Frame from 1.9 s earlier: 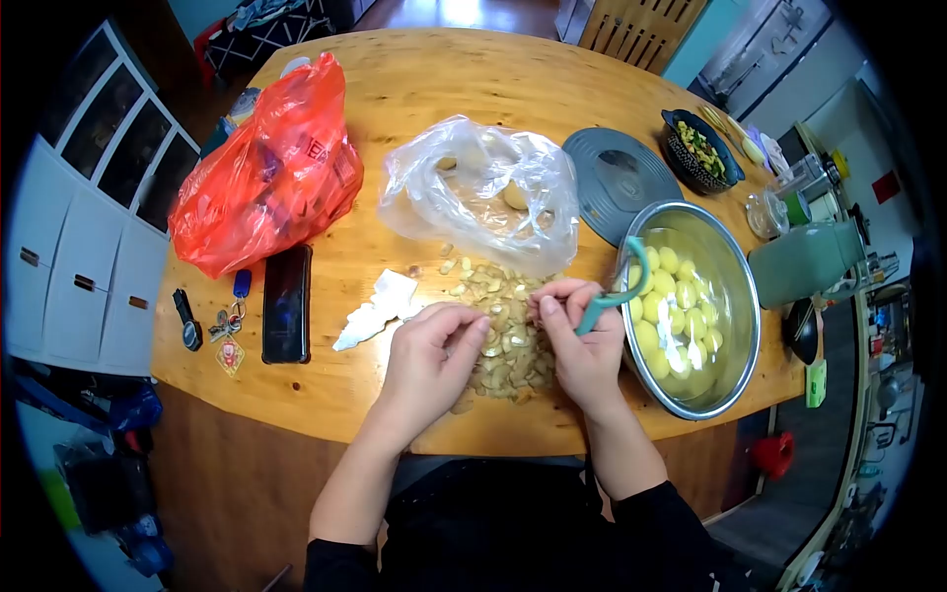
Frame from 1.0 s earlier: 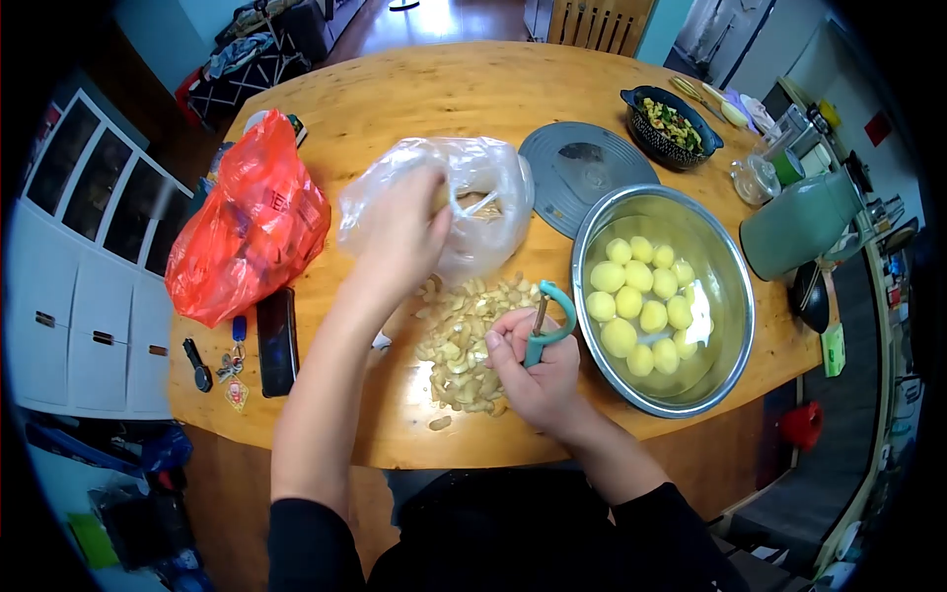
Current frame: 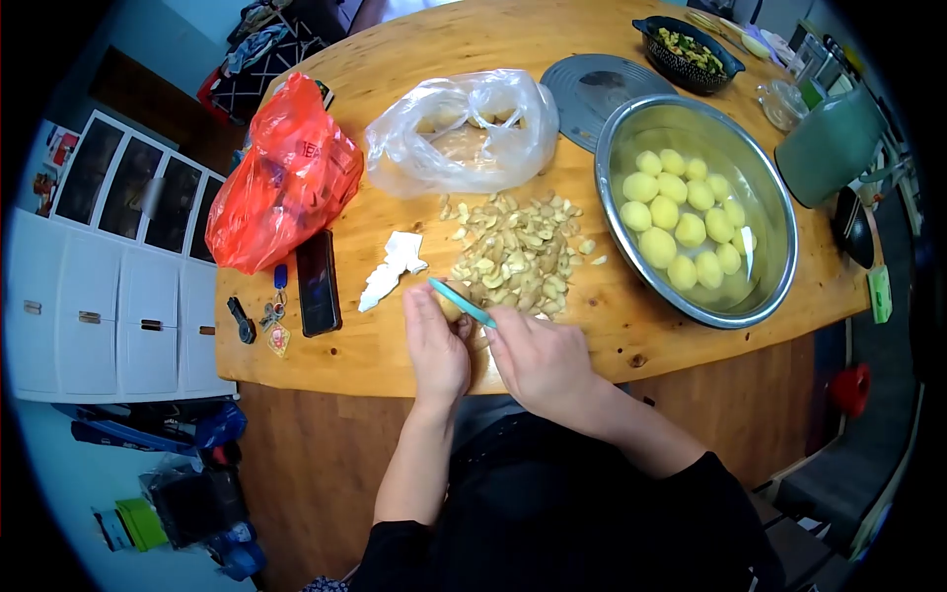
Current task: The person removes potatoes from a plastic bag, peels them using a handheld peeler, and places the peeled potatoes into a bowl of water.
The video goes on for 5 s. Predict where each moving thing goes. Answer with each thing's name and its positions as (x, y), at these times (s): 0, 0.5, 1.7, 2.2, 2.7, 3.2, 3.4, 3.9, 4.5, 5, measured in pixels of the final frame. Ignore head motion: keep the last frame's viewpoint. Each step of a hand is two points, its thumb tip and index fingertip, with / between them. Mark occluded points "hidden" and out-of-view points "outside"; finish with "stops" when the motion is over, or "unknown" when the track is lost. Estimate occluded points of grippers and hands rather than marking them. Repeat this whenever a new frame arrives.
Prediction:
teal vegetable peeler: (468, 306) (466, 309) (476, 273) (491, 257) (460, 283) (492, 253) (486, 248) (463, 273) (491, 245) (498, 247)
small potato: (447, 303) (449, 306) (447, 284) (436, 283) (451, 284) (447, 261) (444, 256) (448, 268) (450, 274) (450, 282)
left hand: (411, 289)/(444, 284) (422, 294)/(435, 293) (415, 276)/(429, 273) (404, 274)/(425, 271) (418, 269)/(441, 271) (423, 251)/(433, 249) (420, 246)/(436, 239) (403, 252)/(441, 246) (420, 252)/(446, 253) (415, 259)/(447, 261)
right hand: (491, 337)/(499, 323) (491, 341)/(500, 332) (497, 308)/(510, 307) (505, 292)/(516, 292) (481, 315)/(494, 313) (481, 287)/(499, 285) (475, 285)/(484, 290) (482, 306)/(498, 301) (505, 284)/(521, 287) (511, 285)/(525, 287)

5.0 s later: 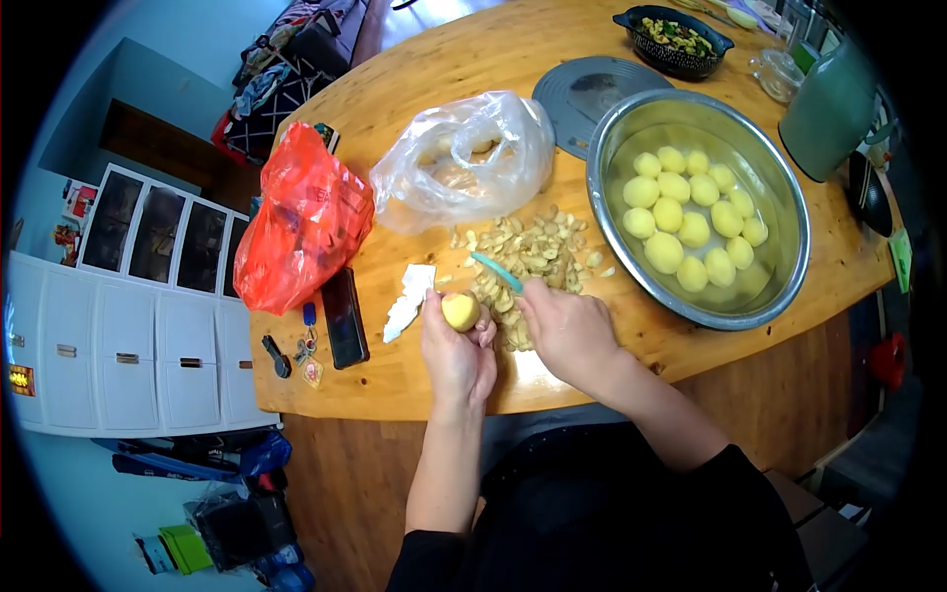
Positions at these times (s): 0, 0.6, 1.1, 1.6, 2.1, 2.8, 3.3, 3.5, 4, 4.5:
teal vegetable peeler: (502, 272) (499, 281) (488, 289) (470, 300) (467, 302) (466, 301) (497, 266) (500, 264) (461, 335) (490, 310)
small potato: (460, 311) (453, 308) (454, 310) (454, 306) (457, 300) (450, 301) (421, 312) (356, 344) (357, 394) (458, 313)
left hand: (425, 292)/(455, 291) (415, 293)/(438, 296) (418, 295)/(440, 297) (421, 288)/(441, 289) (419, 289)/(436, 287) (417, 287)/(441, 285) (392, 291)/(417, 290) (325, 327)/(349, 321) (330, 381)/(348, 373) (422, 295)/(455, 289)
right hand: (517, 308)/(532, 308) (513, 320)/(527, 319) (506, 320)/(523, 319) (492, 332)/(507, 327) (492, 332)/(508, 331) (493, 328)/(507, 326) (526, 294)/(536, 290) (526, 298)/(535, 293) (490, 346)/(502, 345) (500, 336)/(520, 329)

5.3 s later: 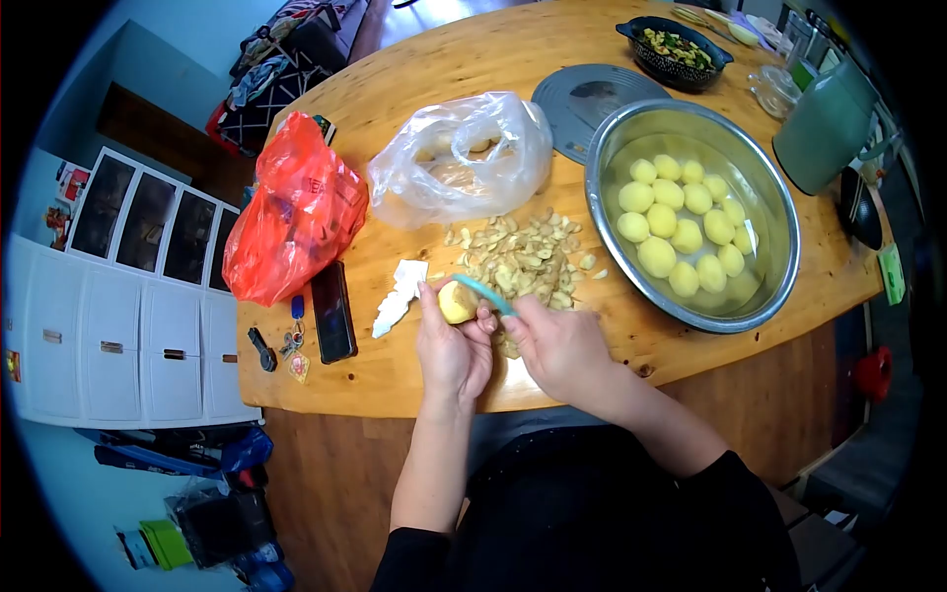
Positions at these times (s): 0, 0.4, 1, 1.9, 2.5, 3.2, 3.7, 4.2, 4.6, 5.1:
teal vegetable peeler: (488, 295) (483, 287) (493, 280) (501, 259) (502, 263) (489, 274) (476, 291) (483, 279) (499, 259) (503, 260)
small potato: (457, 302) (466, 303) (455, 296) (450, 287) (458, 290) (460, 291) (461, 288) (454, 288) (446, 285) (455, 289)
left hand: (419, 285)/(455, 279) (433, 287)/(456, 290) (426, 275)/(454, 278) (417, 263)/(444, 267) (427, 267)/(456, 269) (433, 273)/(455, 272) (435, 259)/(458, 265) (420, 261)/(442, 267) (408, 257)/(440, 268) (425, 260)/(442, 268)
right hand: (509, 323)/(526, 324) (501, 318)/(518, 317) (510, 306)/(525, 316) (518, 294)/(534, 296) (515, 294)/(531, 299) (504, 307)/(521, 307) (499, 318)/(517, 315) (504, 310)/(522, 312) (512, 296)/(527, 302) (514, 292)/(530, 295)

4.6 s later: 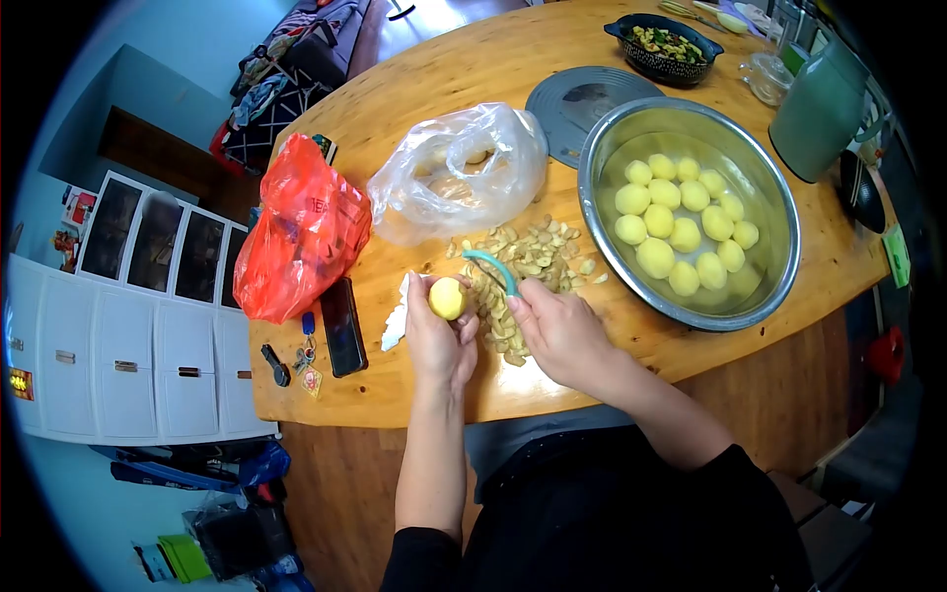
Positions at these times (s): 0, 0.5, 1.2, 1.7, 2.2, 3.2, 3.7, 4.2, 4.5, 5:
teal vegetable peeler: (497, 269) (502, 270) (473, 300) (494, 276) (498, 270) (468, 309) (497, 279) (499, 272) (504, 270) (506, 279)
small potato: (447, 297) (456, 301) (463, 296) (457, 296) (450, 299) (463, 295) (460, 294) (458, 302) (464, 294) (472, 290)
left hand: (409, 272)/(440, 281) (426, 274)/(443, 281) (430, 274)/(460, 279) (432, 278)/(450, 283) (421, 280)/(444, 280) (428, 286)/(459, 277) (421, 277)/(455, 269) (421, 286)/(450, 282) (425, 276)/(460, 268) (441, 273)/(467, 259)
right hand: (512, 305)/(527, 310) (514, 301)/(530, 303) (493, 330)/(512, 329) (510, 310)/(526, 311) (516, 304)/(532, 305) (493, 335)/(509, 332) (509, 311)/(526, 314) stops

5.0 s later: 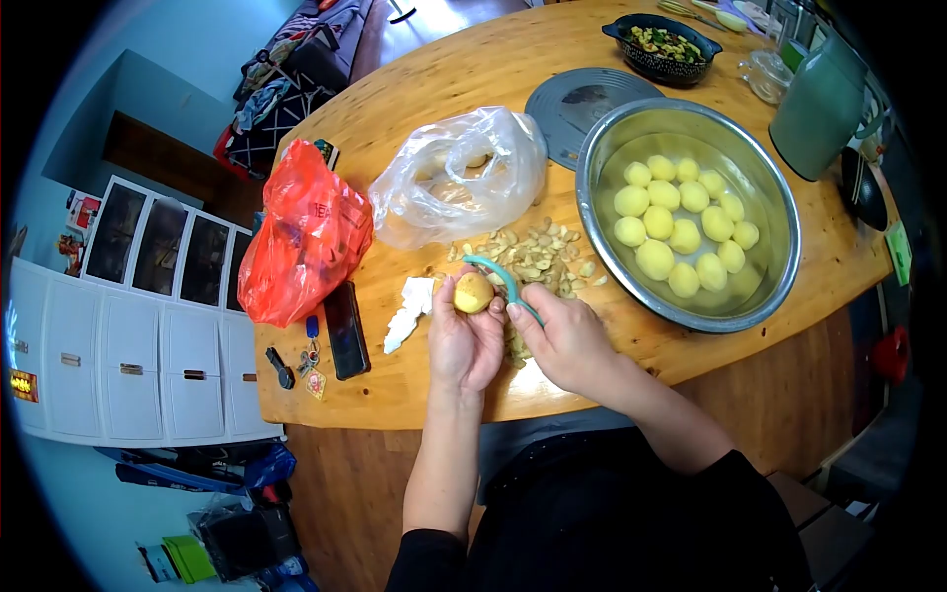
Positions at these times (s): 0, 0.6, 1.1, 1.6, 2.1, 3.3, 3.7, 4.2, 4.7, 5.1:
teal vegetable peeler: (505, 283) (479, 296) (499, 270) (484, 280) (479, 281) (501, 274) (475, 289) (469, 294) (471, 293) (498, 275)
small potato: (472, 293) (458, 298) (453, 296) (459, 300) (462, 300) (445, 299) (447, 305) (456, 300) (447, 298) (447, 302)
left hand: (441, 277)/(467, 263) (423, 282)/(451, 272) (419, 284)/(442, 279) (426, 286)/(446, 287) (430, 280)/(450, 285) (409, 282)/(435, 278) (407, 295)/(434, 287) (420, 285)/(443, 282) stops
right hand: (513, 309)/(531, 315) (496, 324)/(515, 325) (515, 301)/(529, 305) (505, 310)/(520, 311) (501, 312)/(517, 312) (510, 305)/(526, 311) (491, 323)/(509, 326) (490, 325)/(505, 323) (492, 323)/(510, 323) (512, 306)/(527, 308)

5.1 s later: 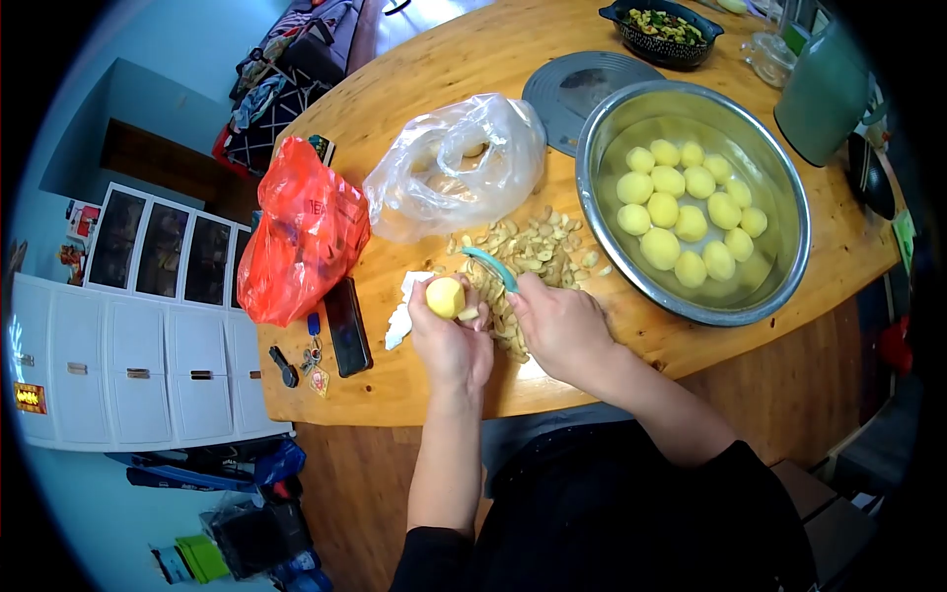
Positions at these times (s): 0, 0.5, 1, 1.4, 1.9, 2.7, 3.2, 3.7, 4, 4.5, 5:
teal vegetable peeler: (497, 268) (473, 290) (498, 268) (490, 261) (504, 271) (520, 270) (520, 268) (511, 274) (499, 283) (491, 319) (469, 334)
small potato: (445, 297) (460, 293) (443, 296) (679, 244) hidden hidden hidden hidden hidden hidden hidden
small potato: hidden hidden hidden hidden hidden hidden hidden (424, 216) (431, 299) (456, 324) (470, 322)
clear plastic bag: (454, 166) (454, 166) (454, 166) (454, 166) (454, 166) (453, 167) (466, 160) (439, 181) stops
left hand: (412, 281)/(447, 277) (423, 274)/(455, 271) (414, 279)/(433, 275) (686, 255)/(684, 223) (405, 225)/(413, 209) (520, 172)/(514, 154) (532, 154)/(528, 146) (421, 203)/(428, 206) (401, 285)/(432, 277) (416, 304)/(453, 305) (440, 304)/(461, 314)
right hand: (512, 300)/(528, 302) (500, 316)/(517, 314) (530, 291)/(543, 292) (535, 289)/(544, 253) (529, 294)/(545, 292) (529, 287)/(534, 278) (527, 290)/(535, 279) (521, 295)/(531, 287) (516, 312)/(527, 306) (506, 344)/(521, 339) (498, 356)/(512, 354)

